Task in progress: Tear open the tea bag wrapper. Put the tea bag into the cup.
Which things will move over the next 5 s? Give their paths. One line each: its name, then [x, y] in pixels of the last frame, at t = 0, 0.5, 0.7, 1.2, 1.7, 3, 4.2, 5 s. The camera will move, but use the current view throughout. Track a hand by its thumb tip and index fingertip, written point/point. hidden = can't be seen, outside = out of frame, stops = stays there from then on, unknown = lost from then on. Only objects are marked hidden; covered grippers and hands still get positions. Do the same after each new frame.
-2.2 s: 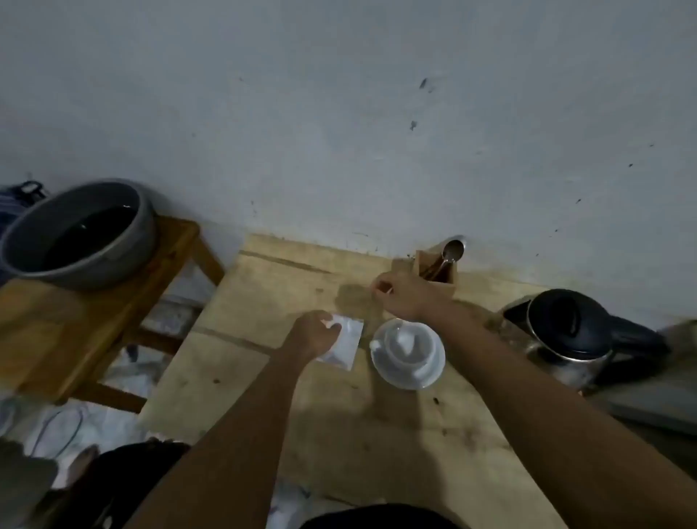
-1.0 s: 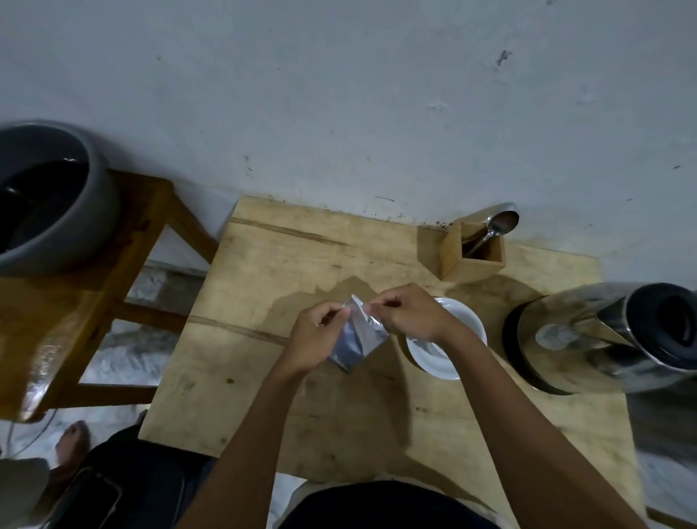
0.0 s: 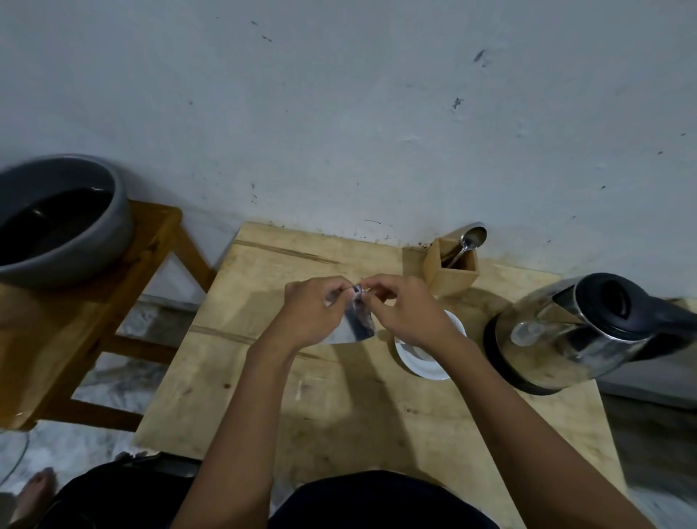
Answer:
silver foil tea sachet: [352, 321] [350, 325] [352, 328] [351, 331] [354, 323] [336, 306] [334, 313] [396, 321]
narrow foil wrapper strip: hidden hidden hidden hidden hidden [366, 278] [354, 335] [350, 339]
left hand: [354, 288]/[360, 302] [351, 286]/[359, 300] [356, 291]/[363, 309] [356, 289]/[366, 304] [357, 277]/[373, 286] [341, 259]/[350, 278] [333, 273]/[344, 284] [394, 297]/[374, 321]
right hand: [362, 294]/[353, 290] [365, 289]/[359, 290] [365, 291]/[362, 293] [366, 293]/[366, 298] [367, 280]/[363, 277] [382, 271]/[379, 269] [366, 329]/[357, 329] [412, 319]/[407, 325]

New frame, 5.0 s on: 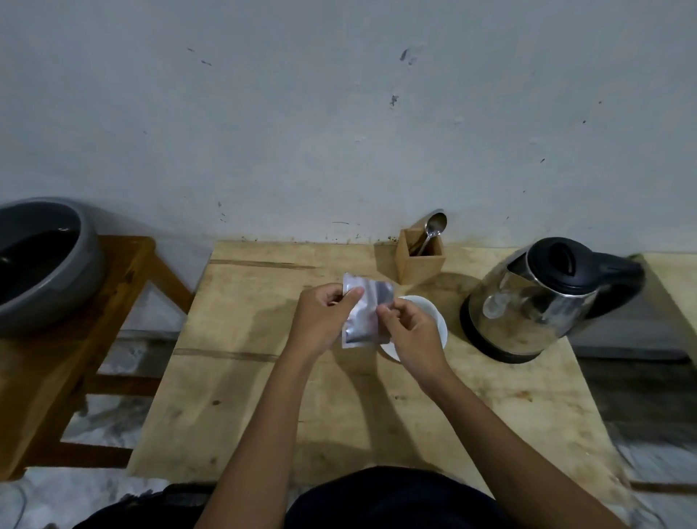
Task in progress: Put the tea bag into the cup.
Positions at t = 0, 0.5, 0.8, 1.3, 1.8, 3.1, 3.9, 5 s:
silver foil tea sachet: [366, 311] [420, 318] [450, 315] [426, 304] [422, 303] stops
left hand: [360, 288]/[343, 313] [424, 294]/[414, 317] [395, 313]/[392, 304] [385, 325]/[384, 322] [391, 321]/[388, 308] [396, 301]/[397, 303] stops
right hand: [382, 307]/[378, 313] [426, 345]/[426, 329] [455, 334]/[453, 339] [451, 309]/[448, 309] [445, 301]/[443, 301] [437, 300]/[436, 298] [440, 293]/[439, 291] [446, 294]/[442, 296]

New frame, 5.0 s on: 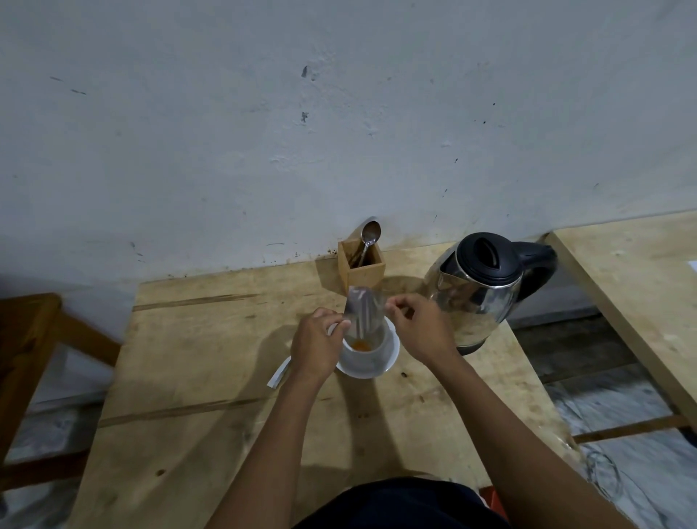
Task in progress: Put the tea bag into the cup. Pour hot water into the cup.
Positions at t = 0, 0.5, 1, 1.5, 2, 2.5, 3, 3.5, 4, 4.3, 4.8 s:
silver foil tea sachet: [365, 313] [365, 308] [379, 293] [354, 304] [307, 342] [300, 359] [298, 356] [288, 356] stops
left hand: [345, 319]/[346, 319] [345, 313]/[347, 312] [350, 305]/[350, 309] [343, 306]/[346, 314] [297, 339]/[296, 348] [300, 350]/[269, 327] [305, 370]/[298, 345] [329, 337]/[323, 329] [343, 332]/[341, 338] stops
right hand: [390, 302]/[386, 305] [382, 302]/[382, 303] [393, 308]/[392, 304] [349, 333]/[345, 341] [352, 337]/[369, 313] [350, 352]/[370, 313] [350, 352]/[373, 311] [360, 342]/[375, 311] [505, 261]/[510, 249] [513, 251]/[519, 241] [513, 263]/[525, 270]

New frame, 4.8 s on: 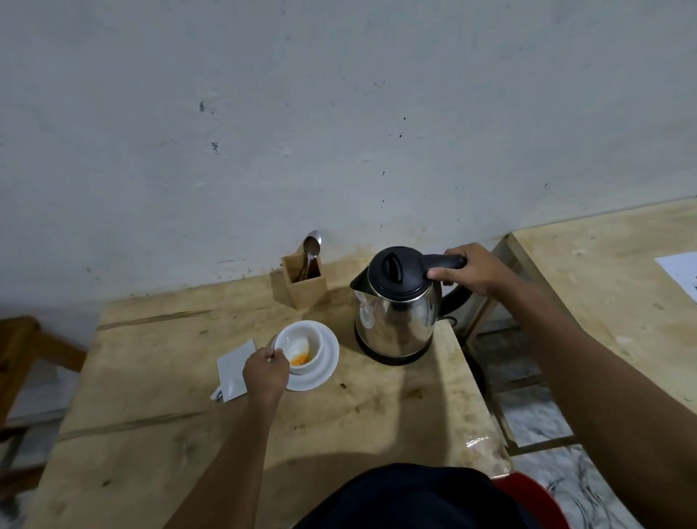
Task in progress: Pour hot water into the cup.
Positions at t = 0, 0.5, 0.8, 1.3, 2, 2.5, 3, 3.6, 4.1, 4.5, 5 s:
steel electric kettle with black lid: [396, 303] [394, 303] [384, 306] [361, 312] [369, 306] [370, 301] [377, 305] [385, 300] stops
right hand: [422, 277]/[444, 281] [418, 275]/[459, 279] [397, 279]/[448, 276] [339, 279]/[399, 261] [313, 283]/[367, 258] [310, 280]/[361, 252] [317, 282]/[368, 252] [325, 277]/[378, 247] stops

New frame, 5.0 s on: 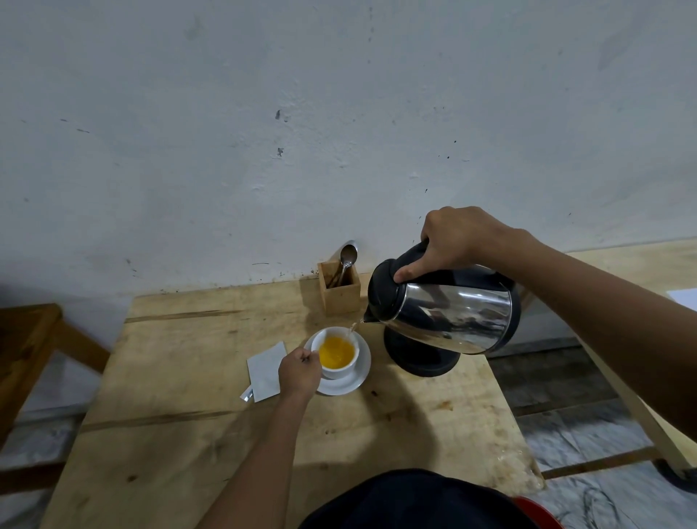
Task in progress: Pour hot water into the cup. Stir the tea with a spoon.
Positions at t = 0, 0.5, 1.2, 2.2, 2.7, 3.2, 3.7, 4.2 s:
right hand: [391, 276]/[436, 255] [394, 270]/[440, 253] [447, 272]/[493, 269] [475, 258]/[486, 283] [480, 272]/[495, 296] [481, 260]/[477, 275] [374, 239]/[377, 233] [349, 256]/[355, 256]

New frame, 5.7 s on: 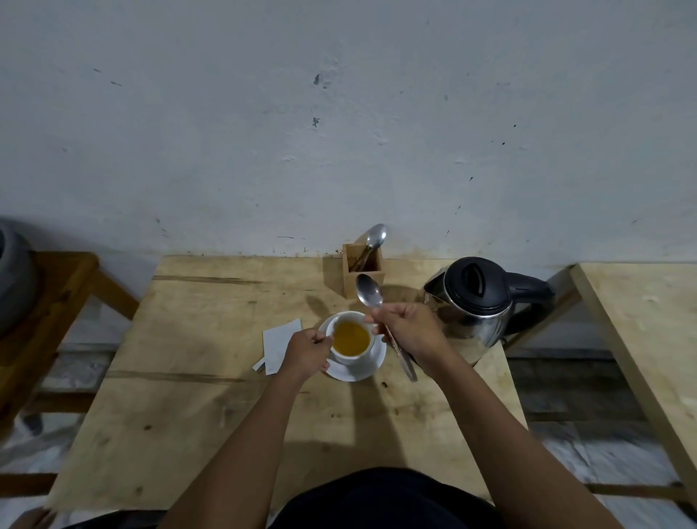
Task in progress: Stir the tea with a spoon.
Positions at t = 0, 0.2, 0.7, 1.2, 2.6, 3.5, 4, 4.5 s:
metal spoon: [389, 330] [394, 337] [385, 346] [363, 338] [357, 330] [366, 327] [374, 332] [382, 343]
right hand: [374, 309]/[365, 317] [384, 321]/[381, 337] [390, 342]/[392, 351] [367, 329]/[371, 329] [357, 320]/[365, 322] [369, 313]/[370, 320] [375, 328]/[372, 332] [394, 357]/[388, 347]

